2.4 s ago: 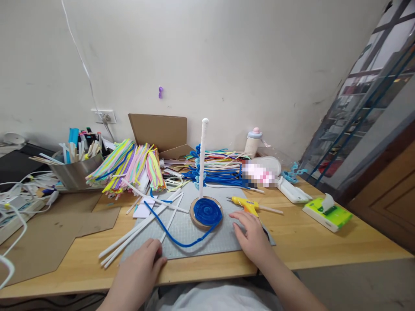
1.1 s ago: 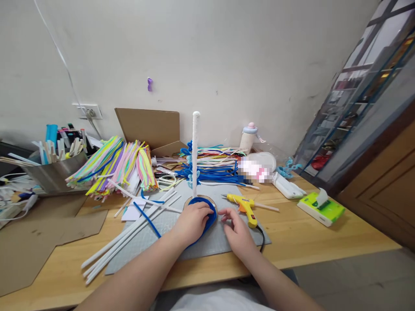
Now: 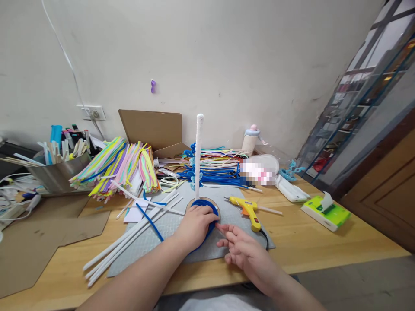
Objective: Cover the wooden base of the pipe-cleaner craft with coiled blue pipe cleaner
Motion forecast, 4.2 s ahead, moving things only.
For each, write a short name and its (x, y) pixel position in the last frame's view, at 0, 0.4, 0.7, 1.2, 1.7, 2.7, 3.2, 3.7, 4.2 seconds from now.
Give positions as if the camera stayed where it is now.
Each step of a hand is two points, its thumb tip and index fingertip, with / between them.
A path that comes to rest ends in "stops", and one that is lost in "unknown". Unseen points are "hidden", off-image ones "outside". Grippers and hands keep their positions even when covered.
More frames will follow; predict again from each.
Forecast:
left hand: (211, 221)/(221, 221) (211, 222)/(218, 224) (212, 221)/(218, 225) (216, 229)/(217, 226) stops
right hand: (234, 250)/(222, 228) (232, 231)/(222, 214) (231, 236)/(217, 212) (226, 233)/(215, 220) (231, 217)/(221, 217) (229, 230)/(231, 232) (233, 233)/(235, 237) unknown

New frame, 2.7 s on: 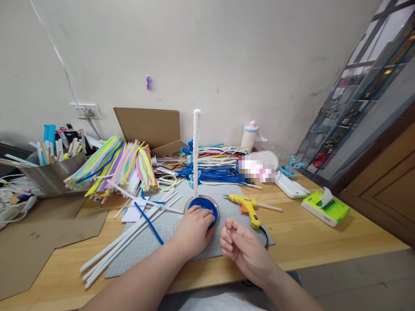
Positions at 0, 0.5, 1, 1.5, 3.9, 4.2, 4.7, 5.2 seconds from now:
left hand: (214, 229)/(217, 225) (214, 230)/(217, 226) (214, 230)/(217, 224) (214, 230)/(217, 223) (211, 232)/(215, 199) (210, 231)/(217, 201) (210, 232)/(218, 203) (200, 237)/(209, 222)

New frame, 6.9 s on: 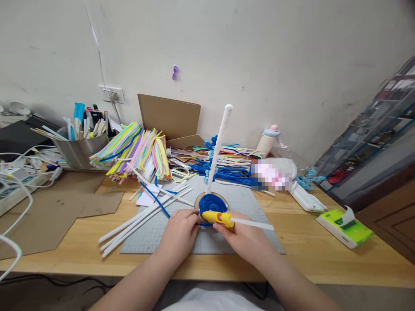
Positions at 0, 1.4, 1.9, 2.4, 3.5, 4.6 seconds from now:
yellow hot glue gun: (220, 219) (235, 222) (267, 207) (263, 209) stops
blue pipe cleaner: (167, 214) (166, 214) (165, 214) (166, 215) (167, 203) (187, 195)
left hand: (198, 225)/(202, 225) (198, 226)/(202, 227) (198, 226)/(202, 227) (197, 225)/(201, 224) (196, 214)/(199, 217) (194, 209)/(198, 206)
right hand: (217, 224)/(216, 220) (229, 226)/(237, 236) (264, 206)/(258, 215) (231, 222)/(226, 218) (212, 227)/(210, 225) (212, 220)/(211, 222)

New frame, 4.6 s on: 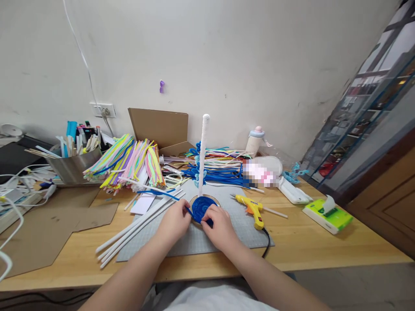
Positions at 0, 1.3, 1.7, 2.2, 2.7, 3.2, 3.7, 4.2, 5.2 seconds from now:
blue pipe cleaner: (178, 200) (188, 196) (189, 198) (183, 196) (179, 190) (188, 193) (191, 196) (192, 196) (179, 194)
left hand: (187, 213)/(190, 210) (189, 202)/(187, 197) (195, 217)/(188, 217) (194, 215)/(189, 212) (193, 214)/(188, 211) (195, 215)/(192, 210) (195, 215)/(197, 199) (201, 219)/(193, 202) (207, 221)/(184, 201)
right hand: (204, 222)/(204, 223) (205, 221)/(204, 224) (205, 221)/(204, 224) (204, 222)/(204, 224) (204, 222)/(204, 224) (204, 221)/(204, 224) (219, 209)/(215, 206) (228, 206)/(224, 200) (223, 230)/(213, 218)

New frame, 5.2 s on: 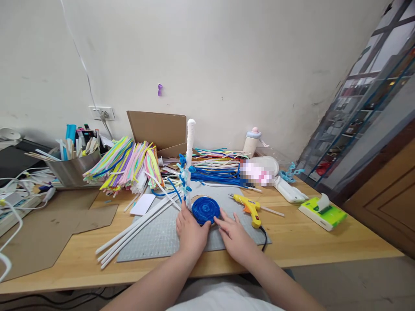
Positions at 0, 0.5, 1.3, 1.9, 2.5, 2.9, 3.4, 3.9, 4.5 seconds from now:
yellow hot glue gun: (250, 206) (250, 206) (250, 206) (250, 206) (250, 206) (250, 206) (249, 205) (252, 196) (247, 217)
blue pipe cleaner: (178, 194) (179, 198) (174, 210) (179, 207) (177, 224) (171, 235) stops
left hand: (206, 220)/(183, 201) (190, 212)/(180, 202) (200, 231)/(208, 222) (207, 232)/(211, 224) (199, 233)/(202, 234) (200, 235)/(202, 235) (198, 233)/(200, 231) stops
right hand: (221, 229)/(211, 217) (213, 237)/(206, 220) (215, 236)/(206, 220) (215, 235)/(206, 219) (216, 235)/(207, 220) (216, 233)/(207, 218) (250, 211)/(260, 224) (251, 212)/(251, 207) (237, 225)/(237, 225)

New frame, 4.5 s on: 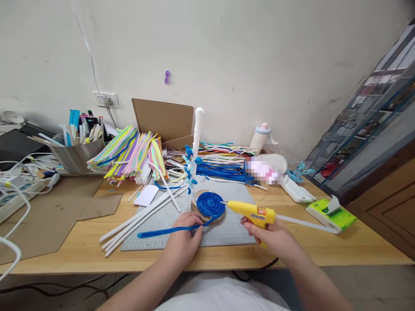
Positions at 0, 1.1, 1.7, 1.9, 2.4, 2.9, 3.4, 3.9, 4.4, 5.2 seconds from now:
yellow hot glue gun: (255, 214) (236, 225) (222, 225) (222, 228) (218, 228) (244, 217) (255, 207) (249, 200) (252, 197) (248, 197)
blue pipe cleaner: (174, 230) (171, 236) (172, 233) (173, 233) (173, 231) (173, 224) (179, 196) (178, 192) (181, 206) (175, 211)
left hand: (200, 226)/(204, 227) (200, 224)/(203, 226) (200, 225)/(203, 226) (200, 225)/(203, 226) (200, 226)/(203, 227) (198, 223)/(201, 223) (196, 212)/(197, 212) (197, 209)/(195, 209) (201, 217)/(200, 218) (200, 217)/(200, 220)
right hand: (245, 222)/(243, 222) (232, 227)/(230, 227) (220, 229)/(230, 234) (220, 231)/(227, 234) (216, 232)/(220, 231) (238, 217)/(238, 226) (250, 208)/(247, 209) (250, 198)/(247, 204) (250, 190)/(249, 202) (218, 224)/(219, 192)

